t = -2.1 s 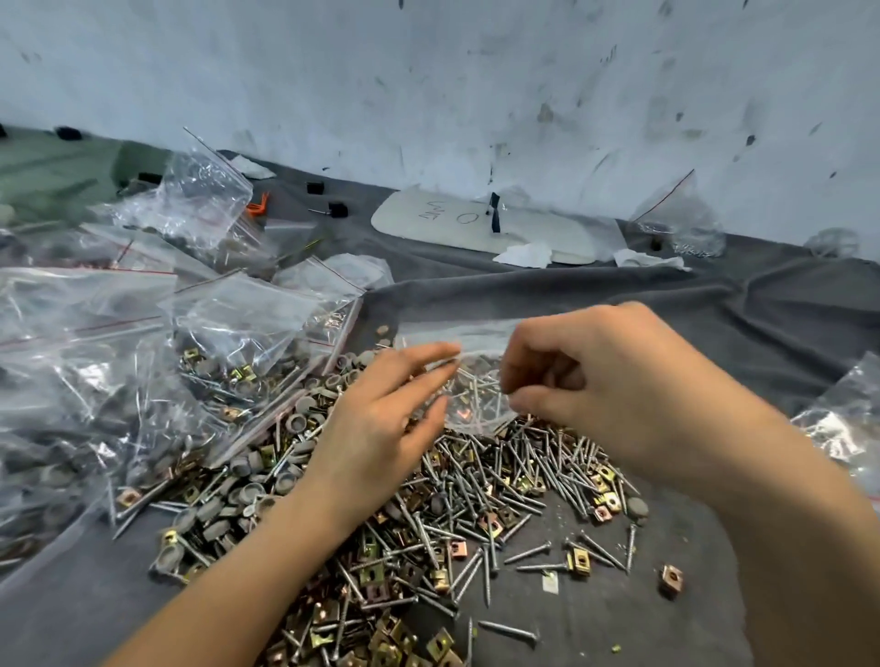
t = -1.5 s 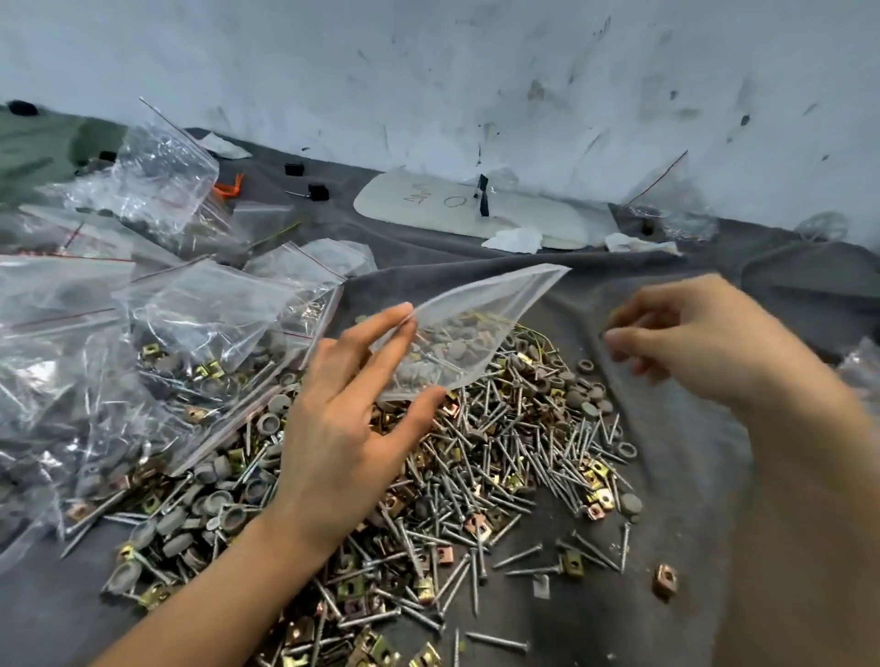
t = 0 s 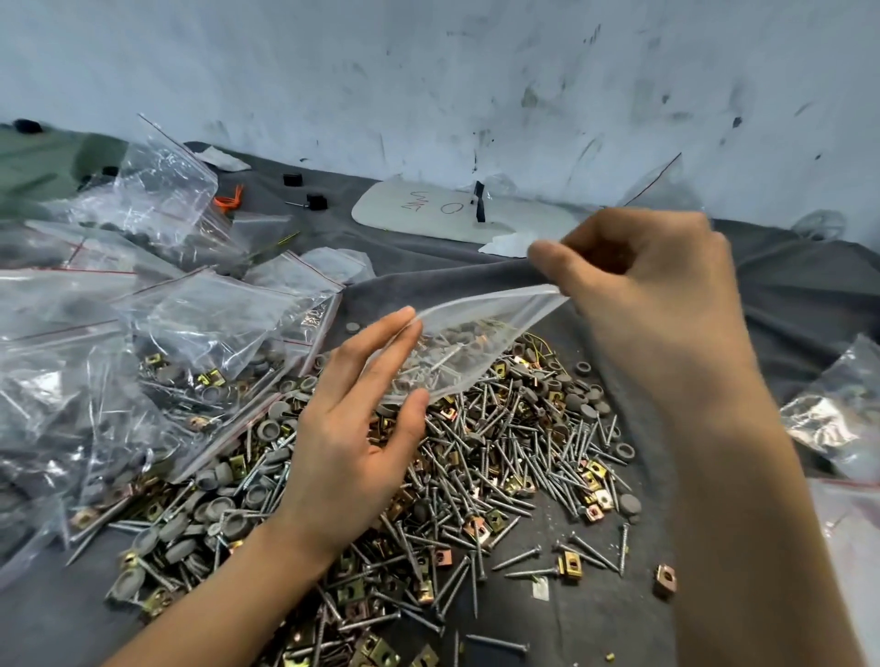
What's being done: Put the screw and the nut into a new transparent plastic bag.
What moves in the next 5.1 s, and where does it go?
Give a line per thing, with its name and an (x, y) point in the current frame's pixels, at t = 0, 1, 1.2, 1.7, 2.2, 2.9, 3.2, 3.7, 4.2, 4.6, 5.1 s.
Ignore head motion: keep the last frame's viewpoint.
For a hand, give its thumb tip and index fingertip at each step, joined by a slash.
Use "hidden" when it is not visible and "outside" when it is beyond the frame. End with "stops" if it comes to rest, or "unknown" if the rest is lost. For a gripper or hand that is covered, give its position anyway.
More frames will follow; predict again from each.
transparent zip bag: (461, 344) (450, 334) (446, 340) (446, 327) (445, 327) (441, 322) (443, 321) (442, 322) (447, 328) (443, 320) (450, 307)
left hand: (426, 384)/(411, 318) (420, 378)/(400, 310) (425, 381)/(404, 312) (420, 379)/(395, 310) (419, 378)/(394, 307) (424, 377)/(395, 307) (423, 380)/(395, 308) (422, 380)/(394, 309) (430, 388)/(404, 311) (442, 398)/(400, 307) (395, 374)/(393, 310)
right hand: (529, 236)/(542, 263) (499, 382)/(506, 370) (464, 301)/(494, 293) (494, 379)/(509, 381) (497, 378)/(509, 382) (538, 277)/(538, 298) (474, 394)/(492, 386) (485, 401)/(511, 391) (464, 342)/(479, 360) (470, 278)/(484, 292) (527, 364)/(510, 364)

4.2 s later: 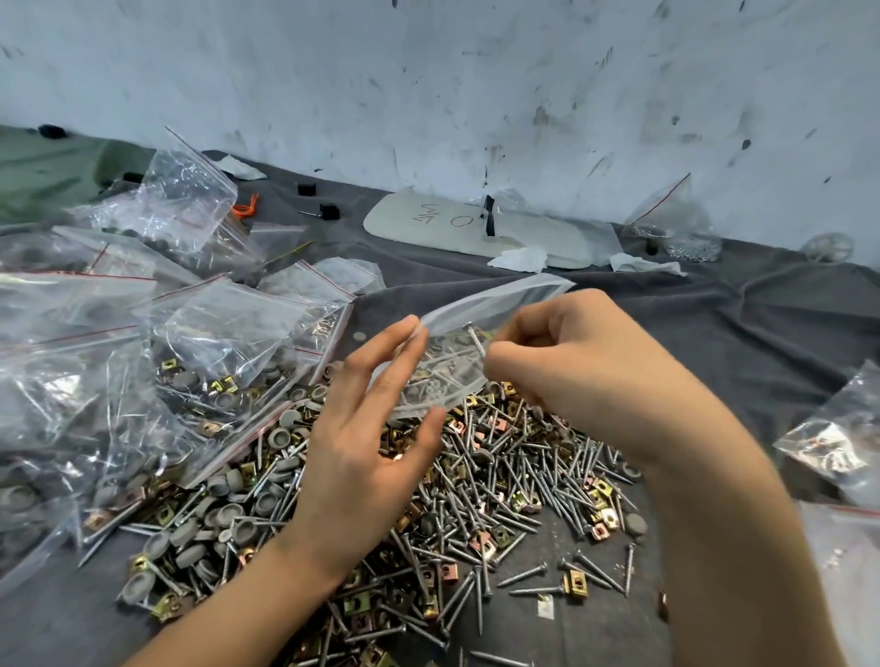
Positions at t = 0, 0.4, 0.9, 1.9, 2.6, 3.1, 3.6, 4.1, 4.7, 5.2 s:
transparent zip bag: (461, 344) (456, 335) (464, 324) (478, 361) (474, 369) (464, 371) (458, 357) (469, 330) (466, 320) (467, 323)
left hand: (442, 403)/(418, 326) (453, 412)/(414, 321) (408, 387)/(408, 324) (458, 424)/(471, 373) (491, 464)/(495, 400) (500, 474)/(504, 395) (492, 459)/(490, 374) (467, 430)/(433, 326) (461, 422)/(431, 323) (466, 428)/(437, 329)
right hand: (478, 359)/(492, 377) (485, 297)/(498, 310) (535, 380)/(518, 379) (491, 367)/(485, 377) (627, 376)/(590, 395) (590, 396)/(552, 428) (530, 376)/(481, 386) (570, 318)/(530, 308) (531, 380)/(501, 386) (553, 347)/(526, 341)

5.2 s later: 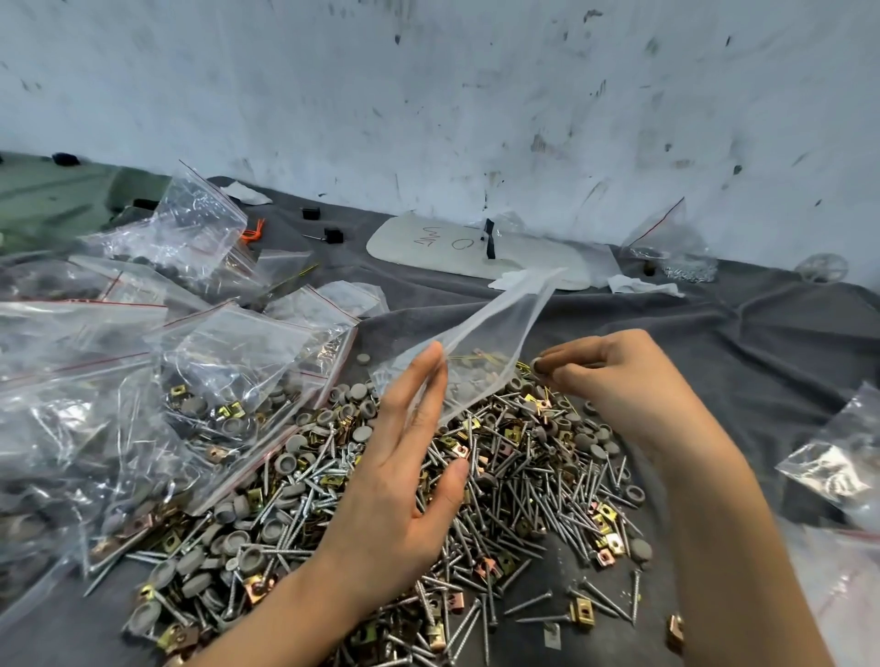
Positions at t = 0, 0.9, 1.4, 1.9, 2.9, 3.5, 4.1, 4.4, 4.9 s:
right hand: (555, 372)/(529, 366) (583, 409)/(545, 422) (566, 411)/(538, 426) (523, 419)/(479, 376) (553, 416)/(547, 432) (530, 427)/(488, 345) (502, 457)/(485, 463) (485, 479)/(484, 480) (578, 455)/(513, 425)

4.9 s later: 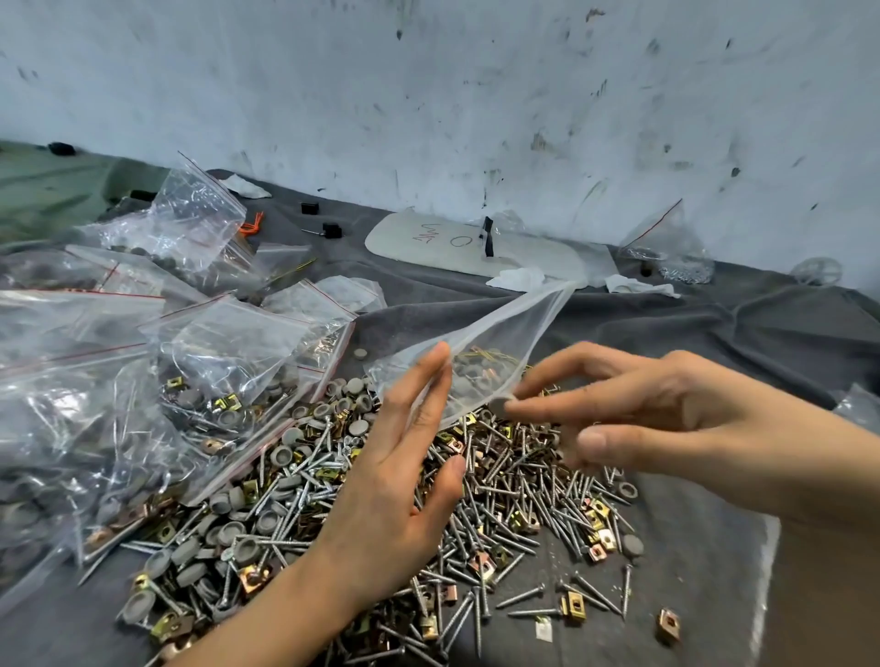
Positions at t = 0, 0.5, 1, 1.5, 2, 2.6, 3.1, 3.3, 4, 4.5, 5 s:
transparent zip bag: (477, 353) (479, 354) (479, 354) (476, 353) (473, 353) (435, 294) (389, 281) (391, 243) (413, 210) (480, 347) (480, 357)
left hand: (466, 443)/(447, 357) (465, 449)/(446, 358) (461, 445)/(443, 357) (461, 444)/(443, 355) (464, 445)/(442, 354) (374, 379)/(372, 330) (287, 282)/(305, 269) (307, 168)/(329, 171) (338, 162)/(361, 161) (421, 388)/(417, 355) (415, 394)/(407, 348)
right hand: (572, 448)/(508, 418) (595, 348)/(575, 360) (546, 426)/(559, 446) (563, 424)/(530, 406) (510, 418)/(479, 349) (478, 445)/(469, 453) (480, 444)/(471, 457) (476, 447)/(476, 458) (503, 415)/(494, 428) (487, 439)/(479, 432) (481, 450)/(470, 428)

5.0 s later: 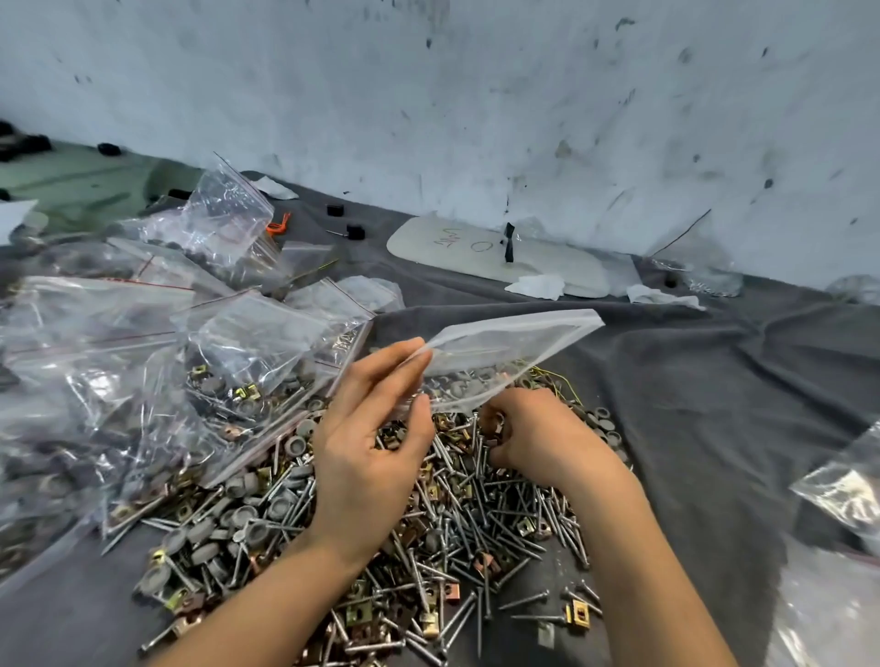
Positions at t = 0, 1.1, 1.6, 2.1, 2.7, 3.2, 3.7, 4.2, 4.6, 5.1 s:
transparent zip bag: (492, 358) (487, 346) (508, 335) (507, 336) (512, 317) (476, 354) (491, 329) (502, 329) (503, 329) (490, 361)
brass clip nut: hidden (508, 339) (459, 359) (457, 359) hidden hidden hidden hidden hidden hidden
brass clip nut: hidden hidden hidden hidden (477, 401) (503, 333) (457, 362) hidden hidden hidden
left hand: (426, 391)/(421, 346) (433, 400)/(432, 349) (423, 390)/(433, 359) (417, 391)/(433, 360) (418, 391)/(434, 360) (424, 396)/(441, 370) (422, 395)/(437, 368) (411, 389)/(430, 363) (412, 389)/(429, 363) (426, 395)/(445, 371)
right hand: (491, 453)/(481, 430) (501, 344)/(502, 337) (499, 419)/(487, 432) (460, 432)/(449, 422) (472, 407)/(461, 400) (501, 337)/(503, 331) (511, 321)/(494, 297) (474, 431)/(465, 429) (470, 430)/(469, 429) (506, 345)/(506, 342)

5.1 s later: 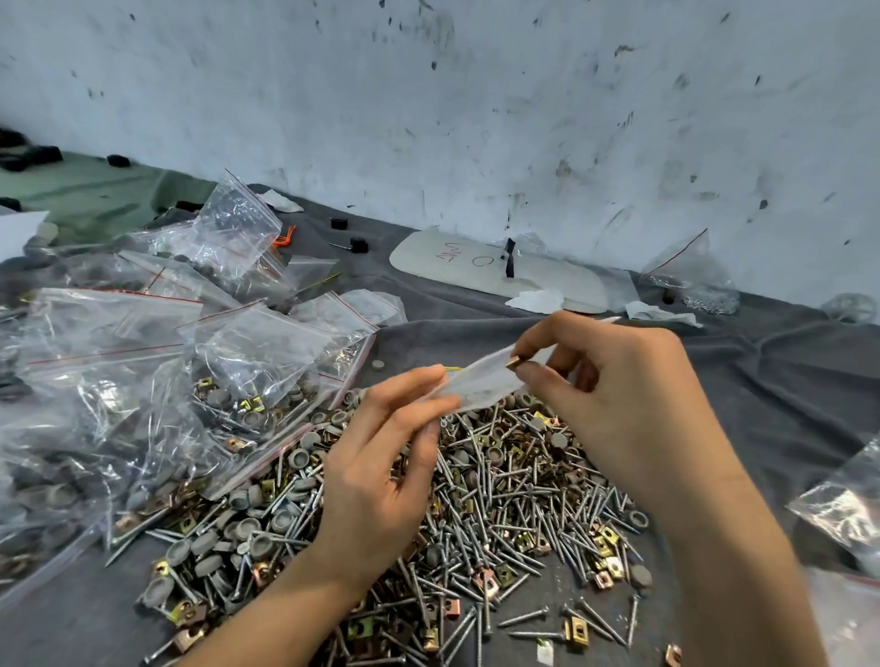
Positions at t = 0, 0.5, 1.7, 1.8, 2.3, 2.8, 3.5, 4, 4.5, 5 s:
transparent zip bag: (492, 378) (512, 372) (500, 369) (484, 385) (522, 374) (524, 377) (520, 376) (507, 367) (493, 384) (502, 381)
brass clip nut: hidden hidden (503, 411) (508, 372) hidden hidden hidden hidden hidden hidden
brass clip nut: hidden hidden hidden hidden hidden hidden hidden (532, 391) (517, 359) (589, 314)
right hand: (508, 363)/(508, 361) (578, 328)/(583, 306) (494, 432)/(498, 421) (501, 388)/(509, 374) (593, 316)/(599, 331) (528, 432)/(526, 435) (493, 455)/(516, 451) (523, 401)/(522, 396) (526, 365)/(518, 370) (583, 304)/(569, 335)

